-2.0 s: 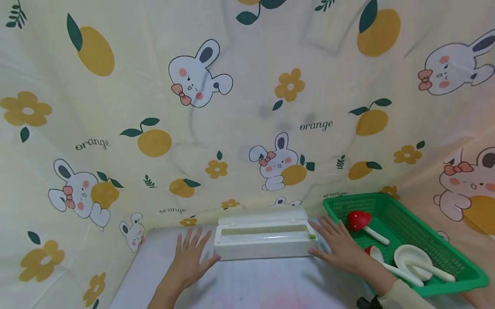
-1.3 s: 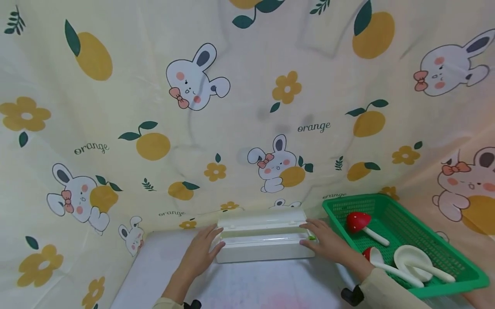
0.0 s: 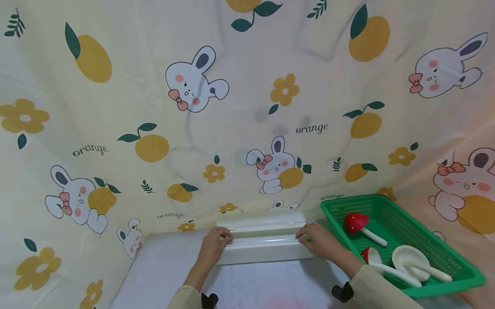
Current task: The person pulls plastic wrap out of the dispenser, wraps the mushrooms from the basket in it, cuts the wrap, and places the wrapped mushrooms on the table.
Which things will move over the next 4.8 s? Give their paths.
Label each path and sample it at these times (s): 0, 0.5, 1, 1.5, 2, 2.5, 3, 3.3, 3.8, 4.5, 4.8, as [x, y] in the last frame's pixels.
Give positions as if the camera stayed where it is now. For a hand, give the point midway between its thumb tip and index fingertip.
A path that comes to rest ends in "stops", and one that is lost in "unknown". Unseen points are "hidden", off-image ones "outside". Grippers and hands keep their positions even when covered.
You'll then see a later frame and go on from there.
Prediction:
clear plastic wrap sheet: [263, 239] [263, 239] [263, 237] [262, 236] [264, 233] [263, 231] [263, 227] [263, 226] [262, 223] [261, 217] [262, 216]
left hand: [237, 238] [235, 232] [234, 231] [233, 231] [234, 227] [232, 223] [231, 216] [231, 213] [229, 206] [227, 197] [226, 193]
right hand: [302, 240] [300, 239] [301, 237] [303, 232] [303, 227] [304, 221] [304, 215] [305, 211] [305, 205] [306, 193] [307, 189]

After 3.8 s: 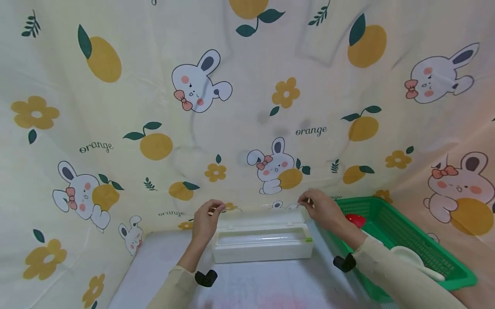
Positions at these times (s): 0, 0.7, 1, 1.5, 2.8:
clear plastic wrap sheet: [261, 221] [261, 216] [262, 214] [263, 210] [264, 224]
left hand: [229, 205] [228, 195] [227, 191] [227, 185] [219, 211]
right hand: [303, 204] [305, 193] [306, 189] [308, 182] [318, 214]

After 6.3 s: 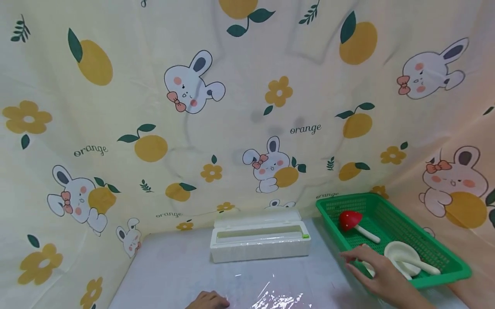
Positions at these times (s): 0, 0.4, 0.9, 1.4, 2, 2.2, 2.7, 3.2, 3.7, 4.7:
red-capped toy mushroom with white stem: [370, 267] [370, 267] [370, 267] [372, 263] [372, 261] [372, 260] [371, 249] [364, 229] [328, 237] [269, 276]
right hand: [347, 262] [370, 248] [379, 255] [378, 262] [378, 265] [379, 263] [379, 251] [375, 233] [338, 238] [279, 274]

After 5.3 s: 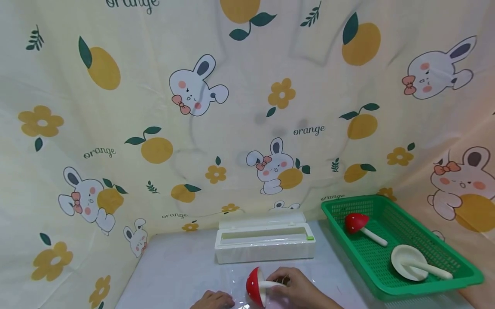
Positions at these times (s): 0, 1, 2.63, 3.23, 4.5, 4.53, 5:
clear plastic wrap sheet: [259, 270] [270, 275] [273, 281] [270, 281] [276, 286] [276, 286] [281, 284]
red-capped toy mushroom with white stem: [263, 286] [261, 284] [262, 286] [261, 284] [263, 276] [263, 276] [263, 271]
left hand: outside outside outside [240, 282] [248, 264] [248, 264] [257, 266]
right hand: [273, 286] [276, 286] [287, 286] [287, 284] [302, 296] [303, 298] [312, 303]

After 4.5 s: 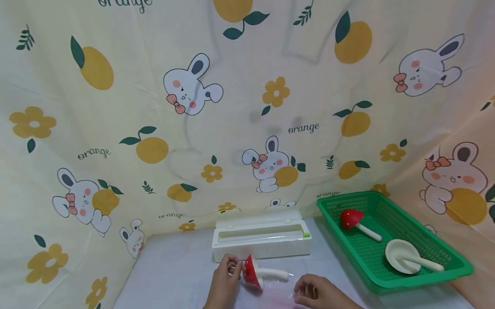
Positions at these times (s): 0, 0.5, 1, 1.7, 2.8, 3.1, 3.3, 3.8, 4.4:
clear plastic wrap sheet: [271, 280] [275, 278] [275, 275] [272, 263] [272, 259] [271, 257] [271, 254] [270, 249] [270, 244]
red-capped toy mushroom with white stem: [260, 273] [260, 269] [259, 268] [259, 267] [261, 262] [261, 259] [261, 257] [260, 251] [259, 246]
left hand: [245, 262] [254, 264] [258, 265] [260, 265] [260, 260] [258, 254] [257, 250] [254, 242] [253, 236]
right hand: [299, 294] [309, 299] [306, 269] [292, 257] [289, 263] [288, 261] [285, 262] [284, 253] [283, 246]

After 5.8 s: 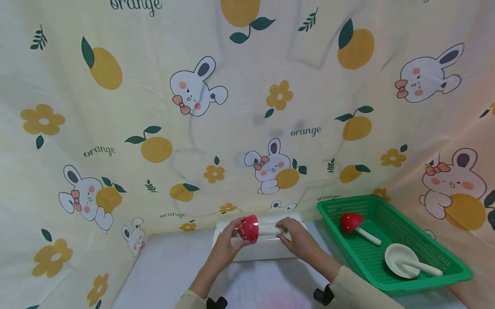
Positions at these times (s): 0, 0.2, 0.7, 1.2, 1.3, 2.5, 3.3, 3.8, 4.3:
clear plastic wrap sheet: [267, 234] [267, 233] [267, 228] [267, 225] [267, 224] [266, 216] [266, 218] [265, 229] [263, 237]
red-capped toy mushroom with white stem: [256, 229] [257, 227] [257, 220] [258, 214] [257, 212] [256, 202] [256, 207] [255, 222] [253, 232]
left hand: [253, 229] [252, 227] [252, 219] [254, 214] [253, 212] [252, 202] [250, 207] [248, 220] [248, 227]
right hand: [282, 233] [281, 229] [282, 220] [283, 213] [283, 212] [282, 202] [282, 203] [281, 220] [278, 230]

